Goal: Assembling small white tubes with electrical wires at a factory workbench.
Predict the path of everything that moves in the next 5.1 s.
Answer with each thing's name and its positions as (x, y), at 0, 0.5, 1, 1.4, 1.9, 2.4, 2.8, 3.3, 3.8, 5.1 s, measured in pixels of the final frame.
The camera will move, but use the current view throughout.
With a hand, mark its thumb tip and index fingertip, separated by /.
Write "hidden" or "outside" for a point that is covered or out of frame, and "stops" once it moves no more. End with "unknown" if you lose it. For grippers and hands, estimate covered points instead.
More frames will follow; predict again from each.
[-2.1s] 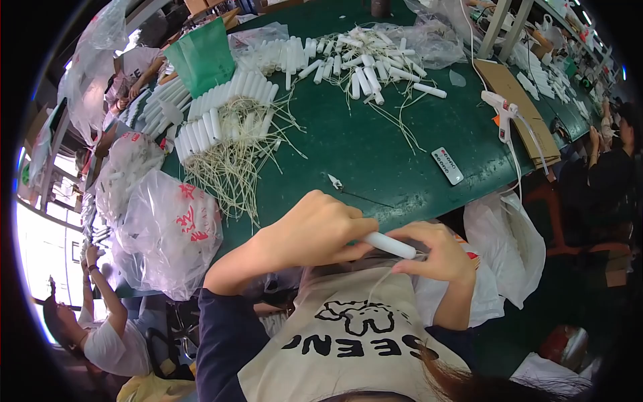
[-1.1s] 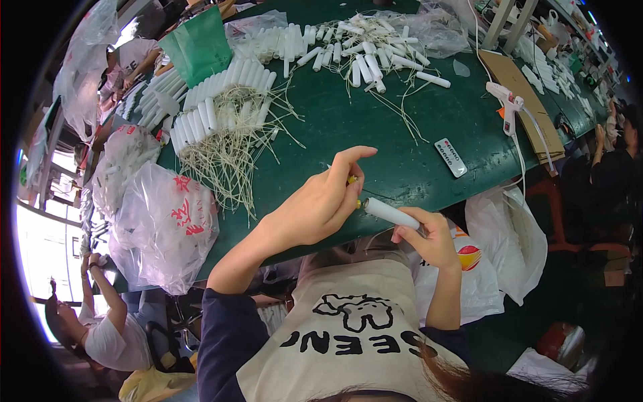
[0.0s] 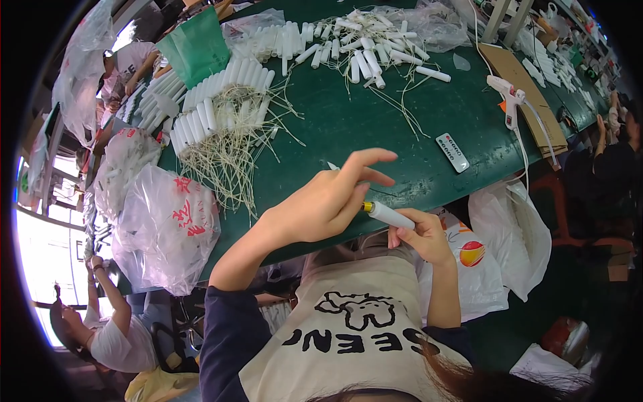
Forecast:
white tube with wire: (392, 216) (398, 224) (411, 214) (411, 213) (413, 215) (407, 220) (395, 227) (389, 236) (395, 232) (390, 235)
small remote control: (452, 153) (452, 153) (452, 153) (452, 153) (452, 153) (452, 153) (452, 153) (448, 150) (460, 176) (432, 196)
thin brass rod with white tip: (360, 185) (360, 185) (373, 187) (373, 187) (382, 202) (381, 215) (377, 225) (371, 236) stops
left hand: (359, 183)/(381, 145) (376, 210)/(404, 183) (368, 189)/(367, 182) (369, 188)/(367, 180) (391, 197)/(388, 192) (395, 212)/(400, 207) (380, 228)/(395, 230) (374, 239)/(388, 240) (384, 235)/(397, 237) (382, 237)/(395, 238)
right hand: (396, 230)/(387, 216) (391, 234)/(384, 220) (415, 227)/(402, 219) (415, 227)/(403, 219) (417, 230)/(404, 219) (409, 233)/(398, 218) (400, 235)/(390, 223) (442, 150)/(459, 146) (455, 167)/(457, 160) (432, 182)/(432, 197)

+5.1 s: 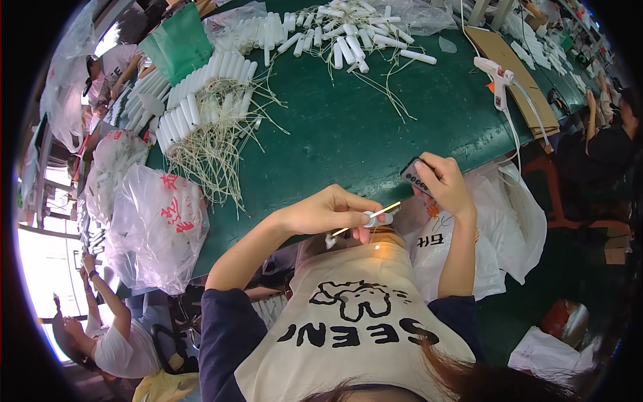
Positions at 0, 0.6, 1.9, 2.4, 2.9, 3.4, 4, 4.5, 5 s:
white tube with wire: (378, 219) (377, 214) (372, 209) (405, 189) (386, 189) (383, 186) (361, 191) (185, 83) (202, 72)
small remote control: (419, 177) (419, 232) (441, 129) stops
thin brass rod with white tip: (363, 221) (359, 218) (352, 211) (350, 166) (327, 171) stops
yellow batteries: hidden hidden hidden hidden hidden (356, 174) (335, 186) (175, 78) (196, 65)
left hand: (369, 221)/(383, 222) (366, 216)/(383, 214) (358, 211)/(374, 213) (347, 166)/(346, 156) (372, 161)/(379, 189) (354, 154)/(363, 183) (361, 200)/(363, 183) (190, 66)/(175, 92) (207, 59)/(193, 74)
right hand: (419, 163)/(419, 178) (410, 225)/(418, 237) (386, 224)/(377, 192) (404, 195)/(404, 182) (404, 194)/(391, 176) (398, 192)/(386, 176) (355, 211)/(376, 178) (377, 182)/(380, 167) (387, 184)/(390, 174)

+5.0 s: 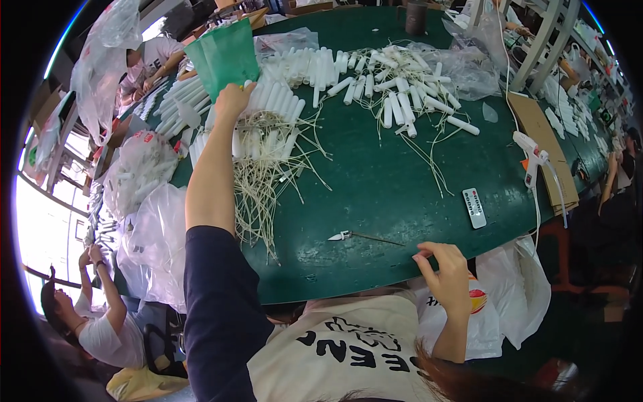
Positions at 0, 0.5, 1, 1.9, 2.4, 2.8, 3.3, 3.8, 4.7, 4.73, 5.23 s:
white tube with wire: (388, 113) (388, 113) (388, 109) (377, 42) (397, 190) (417, 215) (463, 207) (430, 204) (519, 270) (512, 272) (468, 337)
white tube with wire: hidden hidden hidden hidden (379, 165) (379, 165) (384, 165) (357, 222) (349, 148) (350, 150) (359, 169)
yellow batteries: (242, 86) (275, 62) (290, 59) (330, 55) (366, 171) (385, 188) (351, 166) (331, 210) (327, 156) (328, 156) (373, 216)
left hand: (255, 83)/(237, 94) (287, 61)/(275, 64) (392, 124)/(377, 121) (350, 56)/(349, 68) (376, 178)/(380, 170) (394, 198)/(402, 188) (365, 175)/(353, 168) (337, 225)/(324, 219) (339, 169)/(324, 168) (339, 169)/(325, 165) (367, 209)/(382, 194)
right hand: (419, 258)/(423, 249) (417, 256)/(422, 250) (422, 261)/(427, 256) (418, 263)/(422, 259) (419, 226)/(433, 199) (412, 220)/(419, 204) (459, 209)/(457, 196) (432, 212)/(426, 199) (526, 290)/(522, 245) (517, 293)/(517, 249) (460, 350)/(455, 332)

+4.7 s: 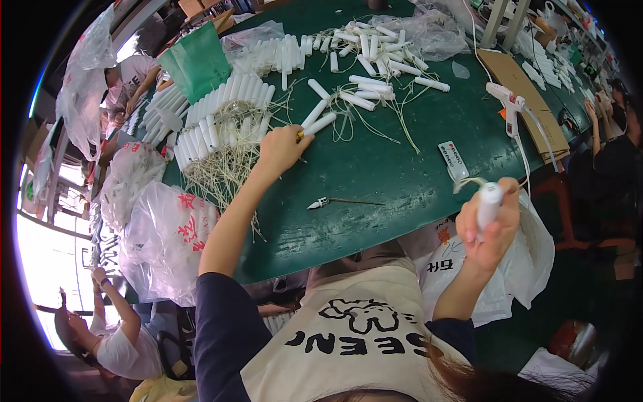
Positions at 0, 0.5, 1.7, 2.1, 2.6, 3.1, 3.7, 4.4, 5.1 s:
white tube with wire: (488, 207) (448, 281) (381, 233) (375, 230) (395, 220) (404, 220) (395, 237) (388, 242) (379, 249)
thin brass rod with white tip: (346, 201) (346, 201) (346, 201) (346, 201) (346, 201) (364, 197) (369, 238) (363, 249) (354, 253)
yellow batteries: (300, 134) (339, 175) hidden hidden hidden hidden hidden hidden hidden
left hand: (313, 144)/(300, 143) (330, 168)/(345, 153) (357, 221)/(387, 200) (358, 210)/(389, 183) (364, 189)/(364, 168) (371, 192)/(367, 198) (384, 230)/(396, 230) (379, 243)/(393, 245) (367, 252)/(378, 254)
right hand: (499, 230)/(492, 185) (442, 298)/(435, 280) (366, 237)/(371, 221) (363, 236)/(369, 220) (381, 227)/(389, 212) (392, 224)/(402, 211) (381, 243)/(395, 224) (378, 254)/(390, 233) (441, 153)/(462, 149)

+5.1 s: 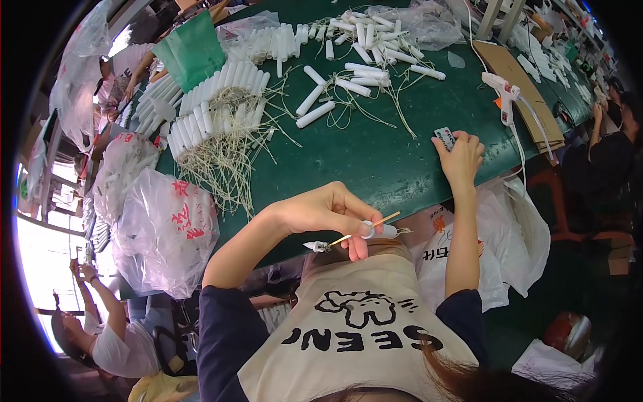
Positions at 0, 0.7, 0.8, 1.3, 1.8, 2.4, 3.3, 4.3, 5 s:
white tube with wire: (379, 231) (374, 230) (375, 231) (375, 231) (372, 227) (392, 191) (394, 195) (352, 194) (197, 88)
small remote control: (447, 142) (442, 204) (442, 210) (431, 196) (412, 152) (416, 160) stops
thin brass rod with white tip: (355, 233) (349, 232) (351, 233) (349, 233) (347, 231) (349, 179) (326, 180) stops
yellow batteries: hidden hidden hidden hidden hidden hidden hidden (321, 186) (225, 103)
left hand: (367, 233)/(378, 236) (361, 233)/(371, 236) (363, 234)/(373, 236) (363, 233)/(372, 236) (362, 229)/(371, 231) (357, 175)/(368, 170) (382, 162)/(391, 193) (344, 195)/(344, 189) (197, 78)/(184, 89)
right hand: (438, 139)/(458, 136) (437, 205)/(431, 195) (437, 201)/(434, 207) (427, 182)/(428, 199) (412, 144)/(420, 143) (388, 210)/(384, 189) (412, 199)/(402, 186) (347, 220)/(374, 186) (461, 271)/(460, 285)

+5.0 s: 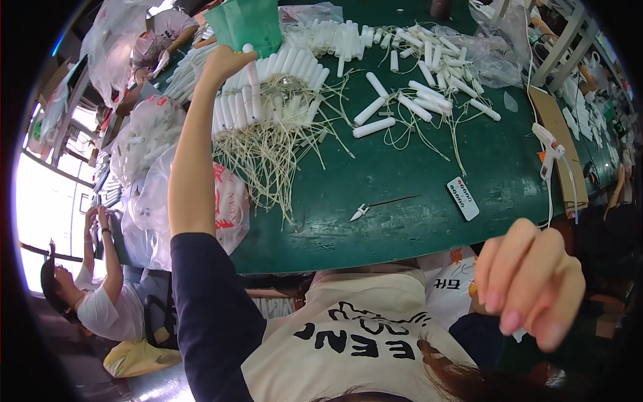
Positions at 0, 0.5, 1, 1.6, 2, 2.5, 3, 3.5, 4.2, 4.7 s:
white tube with wire: (374, 128) (374, 128) (374, 128) (377, 125) (370, 140) (367, 143) (368, 144) (367, 145) (367, 146) (370, 135)
yellow batteries: (280, 91) (251, 60) (270, 49) (363, 127) (356, 137) (354, 138) (355, 140) (355, 141) (354, 136) (353, 132)
left hand: (254, 57)/(236, 64) (262, 59)/(246, 63) (282, 48)/(272, 54) (370, 138)/(359, 125) (361, 150)/(350, 137) (357, 154)/(347, 140) (359, 153)/(347, 141) (357, 155)/(348, 142) (362, 156)/(352, 144) (362, 145)/(351, 135)
right hand: (530, 340)/(535, 353) (571, 388)/(570, 386) (559, 400)/(563, 398) unknown

